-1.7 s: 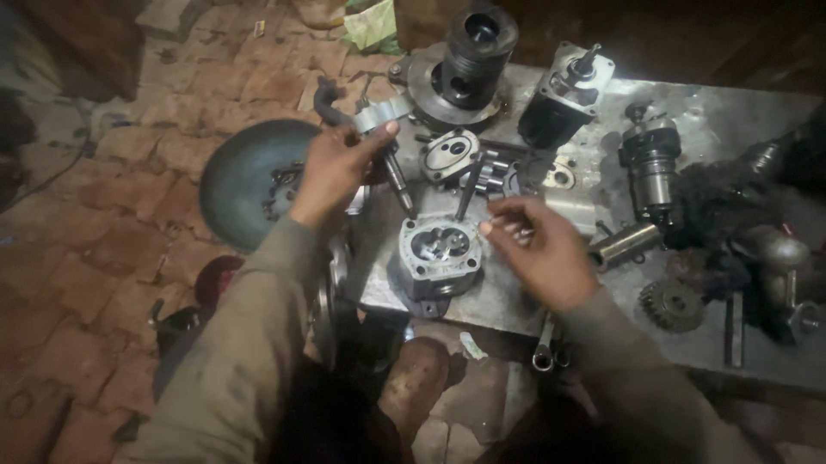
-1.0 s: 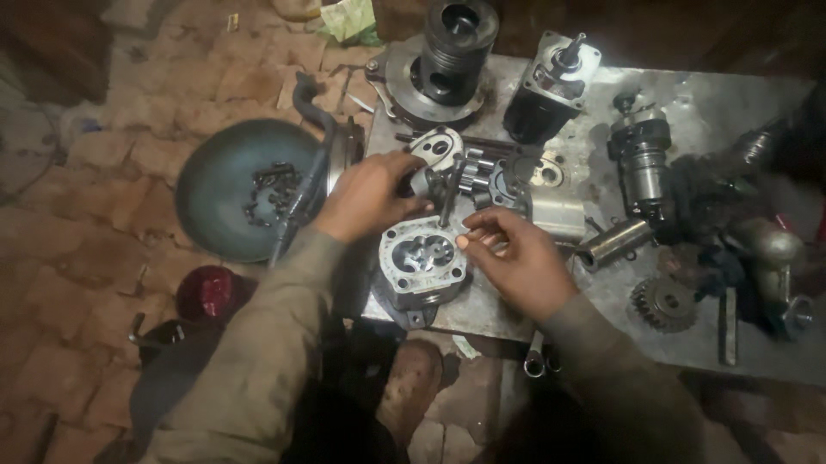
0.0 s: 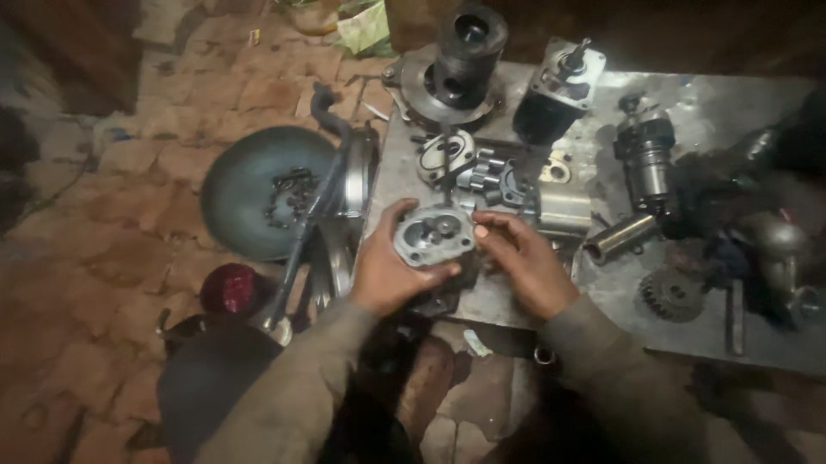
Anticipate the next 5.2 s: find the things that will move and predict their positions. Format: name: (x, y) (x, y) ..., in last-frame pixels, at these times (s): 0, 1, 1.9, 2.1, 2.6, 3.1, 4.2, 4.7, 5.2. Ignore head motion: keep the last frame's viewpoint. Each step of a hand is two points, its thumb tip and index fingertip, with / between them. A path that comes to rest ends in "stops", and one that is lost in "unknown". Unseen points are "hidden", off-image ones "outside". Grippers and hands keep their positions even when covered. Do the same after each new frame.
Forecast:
aluminium gear pump housing: (434, 245) (439, 234) (454, 277) (470, 287) (438, 377) (451, 364) hidden (457, 381) (521, 383)
dark pump flange cover plate: (438, 291) (477, 269) (506, 315) (527, 305) (486, 381) (476, 357) (482, 381) (494, 387) (580, 385)
long steel bolt: (448, 168) (401, 135) (374, 184) (377, 224) hidden hidden hidden hidden (422, 330)
left hand: (453, 273)/(411, 204) (425, 232)/(416, 196) (423, 306)/(414, 230) (374, 307)/(421, 252) (405, 356)/(452, 333) (478, 403)/(456, 344) (428, 362)/(464, 353) (438, 365)/(469, 358) (453, 391)/(459, 364)
right hand: (480, 239)/(478, 219) (451, 279)/(469, 215) (464, 327)/(451, 293) (471, 337)/(484, 282) (462, 430)/(492, 343) (459, 416)/(476, 341) (448, 403)/(474, 366) (452, 416)/(518, 346) (543, 415)/(566, 341)

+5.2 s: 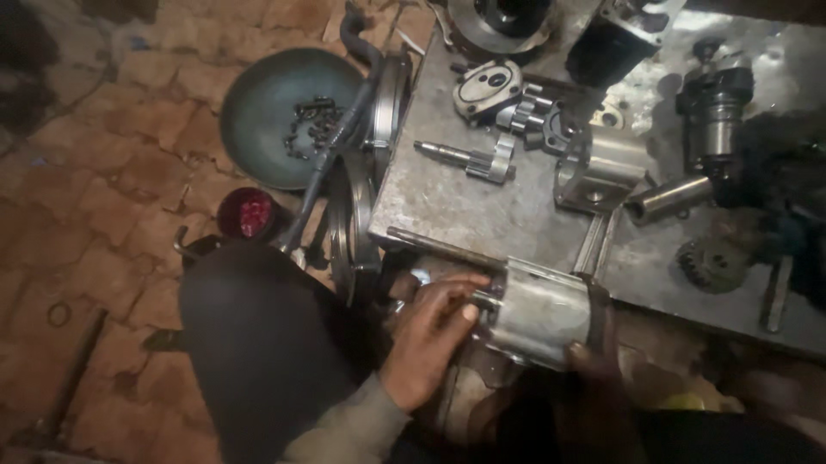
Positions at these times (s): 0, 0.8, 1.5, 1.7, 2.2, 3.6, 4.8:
aluminium gear pump housing: (539, 313) (525, 322) (455, 311) (453, 304) hidden (499, 311) (465, 301)
dark pump flange cover plate: (598, 322) (588, 329) (501, 316) (498, 310) (489, 302) (598, 318) (525, 186)
long steel bolt: (445, 250) (430, 260) hidden hidden hidden (482, 264) (441, 127)
steel gear with short shaft: (485, 300) (467, 309) hidden hidden hidden hidden hidden
left hand: (468, 313)/(476, 290) (455, 275)/(486, 267) (429, 283)/(466, 281) (427, 283)/(461, 283) (446, 293)/(493, 303) (446, 284)/(484, 277) (411, 281)/(442, 269)
right hand: (554, 348)/(585, 283) (531, 354)/(567, 285) (471, 359)/(523, 284) (466, 354)/(517, 282) (454, 342)/(505, 281) (578, 386)/(631, 259) (520, 197)/(530, 173)

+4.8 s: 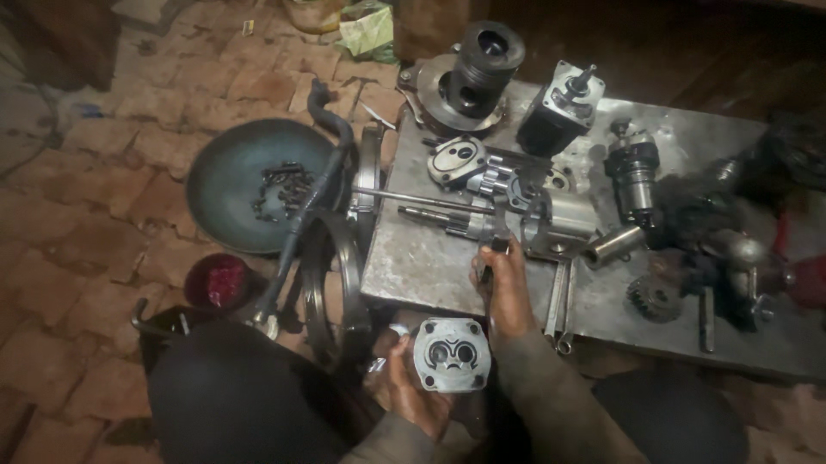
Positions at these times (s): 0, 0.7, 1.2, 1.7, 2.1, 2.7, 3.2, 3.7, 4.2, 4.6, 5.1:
aluminium gear pump housing: (450, 354) (455, 351) (447, 357) (442, 360) (462, 332) (517, 305) (542, 291) (515, 278) (505, 265) (522, 258) (511, 252)
dark pump flange cover plate: (498, 245) (499, 234) (475, 231) (485, 228) (485, 228) (485, 228) (485, 228) (490, 222) (503, 219) (528, 206) (598, 249)
long steel bolt: (423, 200) (453, 161) (421, 186) (427, 186) (427, 186) (427, 186) (443, 188) (434, 179) (430, 175) (422, 171) (519, 240)
steel gear with short shaft: hidden hidden hidden hidden hidden (482, 299) (506, 267) hidden hidden hidden (491, 221)
left hand: (398, 340)/(425, 326) (402, 336)/(423, 326) (402, 341)/(433, 329) (391, 333)/(423, 320) (409, 312)/(436, 305) (499, 319)/(489, 279) (435, 215)/(431, 189) (429, 190)/(427, 179) (421, 187)/(425, 173) (409, 185)/(413, 166) (484, 266)/(503, 241)
right hand: (491, 254)/(495, 233) (502, 240)/(506, 226) (451, 246)/(486, 203) (450, 331)/(480, 271) (462, 358)/(509, 275) (565, 295)/(526, 261) (563, 282)/(566, 262) (526, 271)/(565, 263) (534, 266)/(554, 257) (509, 256)/(593, 185) (567, 307)/(578, 197)

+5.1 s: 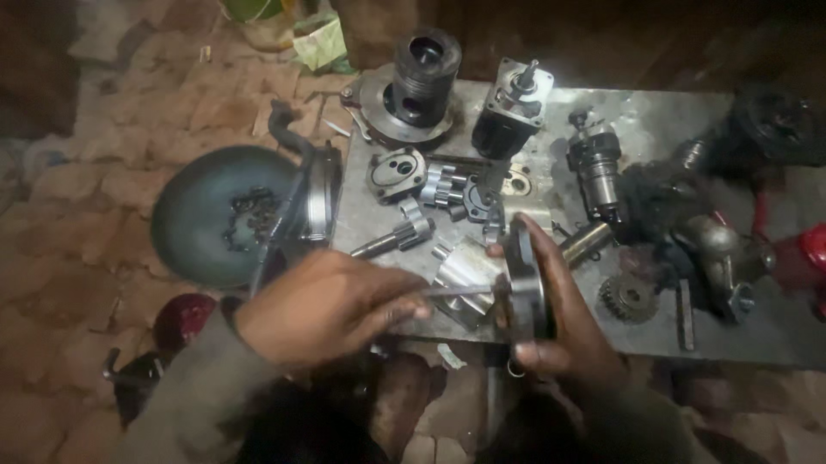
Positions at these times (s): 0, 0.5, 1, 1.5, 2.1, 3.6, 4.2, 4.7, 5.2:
dark pump flange cover plate: (524, 291) (610, 296) (576, 292) (568, 289) (562, 284) (553, 283) (554, 287) (557, 282) (557, 279)
long steel bolt: (431, 293) (497, 250) (477, 235) (474, 242) (471, 229) (461, 235) (458, 237) (462, 235) (465, 236)
left hand: (413, 314)/(435, 281) (392, 247)/(400, 232) (382, 238)/(384, 223) (349, 222)/(349, 248) (359, 226)/(356, 241) (357, 236)/(361, 239) (365, 228)/(362, 241) (354, 230)/(357, 235) (358, 228)/(358, 245)
right hand: (507, 351)/(525, 218) (590, 353)/(560, 246) (594, 322)/(561, 249) (594, 310)/(556, 249) (589, 309)/(547, 257) (590, 294)/(541, 260) (586, 292)/(533, 267) (592, 291)/(547, 257) (584, 286)/(534, 256)

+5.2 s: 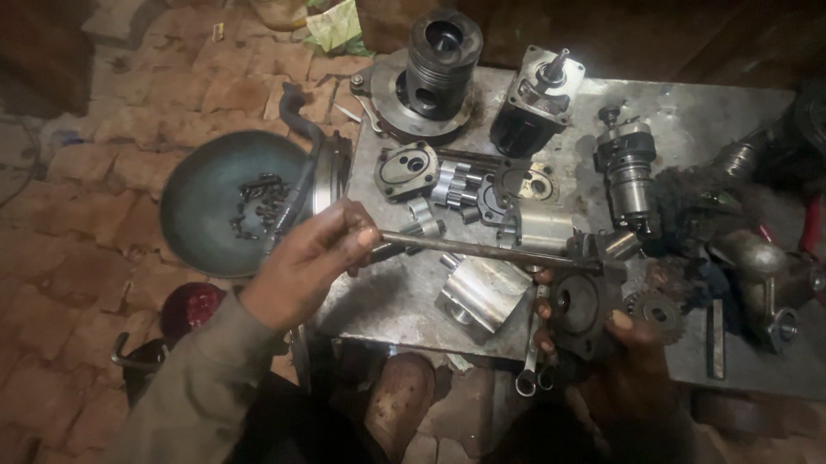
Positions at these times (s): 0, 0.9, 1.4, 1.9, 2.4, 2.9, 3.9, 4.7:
dark pump flange cover plate: (583, 305) (600, 286) (615, 284) (624, 296) (376, 298) (326, 281) (392, 318) (355, 315)
long steel bolt: (480, 251) (395, 203) (430, 138) (460, 156) hidden hidden hidden hidden
left hand: (362, 239)/(362, 255) (307, 169)/(305, 214) (379, 112)/(368, 133) (410, 174)/(400, 144) (440, 305)/(419, 226) (357, 281)/(363, 245) (423, 347)/(412, 266) (393, 242)/(388, 218)
right hand: (613, 312)/(556, 270) (643, 295)/(583, 254) (655, 289)/(598, 250) (676, 267)/(565, 229) (461, 270)/(439, 236) (486, 295)/(491, 245) (487, 329)/(537, 268) (459, 320)/(529, 265)

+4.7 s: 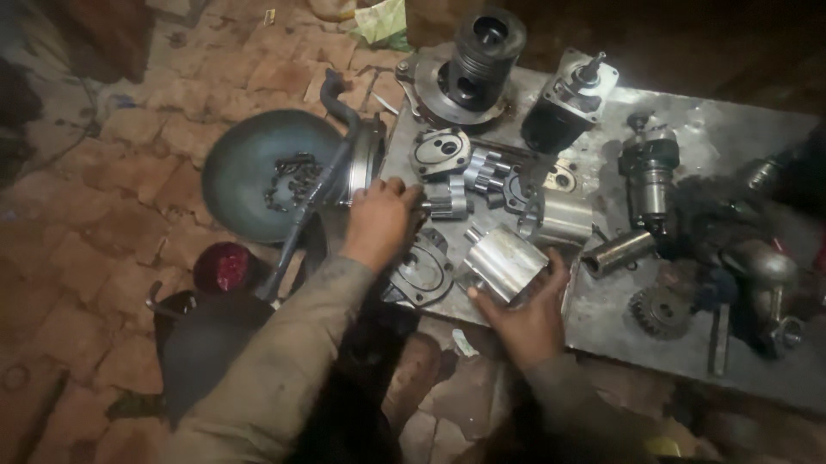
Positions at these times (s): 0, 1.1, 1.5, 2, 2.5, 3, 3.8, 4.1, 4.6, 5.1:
aluminium gear pump housing: (503, 266) (465, 256) (462, 249) (512, 254) (511, 265) (513, 260) (524, 260) (521, 260) (508, 269) (487, 240)
steel gear with short shaft: (474, 235) hidden hidden (487, 246) (469, 255) (469, 250) (425, 183) (427, 190) (416, 188) (416, 188)
left hand: (421, 217)/(419, 195) (419, 217)/(458, 221) (417, 217)/(455, 216) (468, 245)/(467, 219) (477, 286)/(468, 227) (480, 277)/(472, 213) (429, 194)/(413, 165) (425, 191)/(418, 169) (491, 271)/(494, 219) (463, 248)/(459, 207)
right hand: (475, 295)/(546, 252) (449, 309)/(490, 249) (448, 306)/(491, 255) (557, 258)/(532, 237) (538, 268)/(519, 243) (533, 260)/(523, 233) (549, 256)/(537, 235) (546, 258)/(531, 234) (564, 254)/(531, 242) (489, 278)/(527, 231)

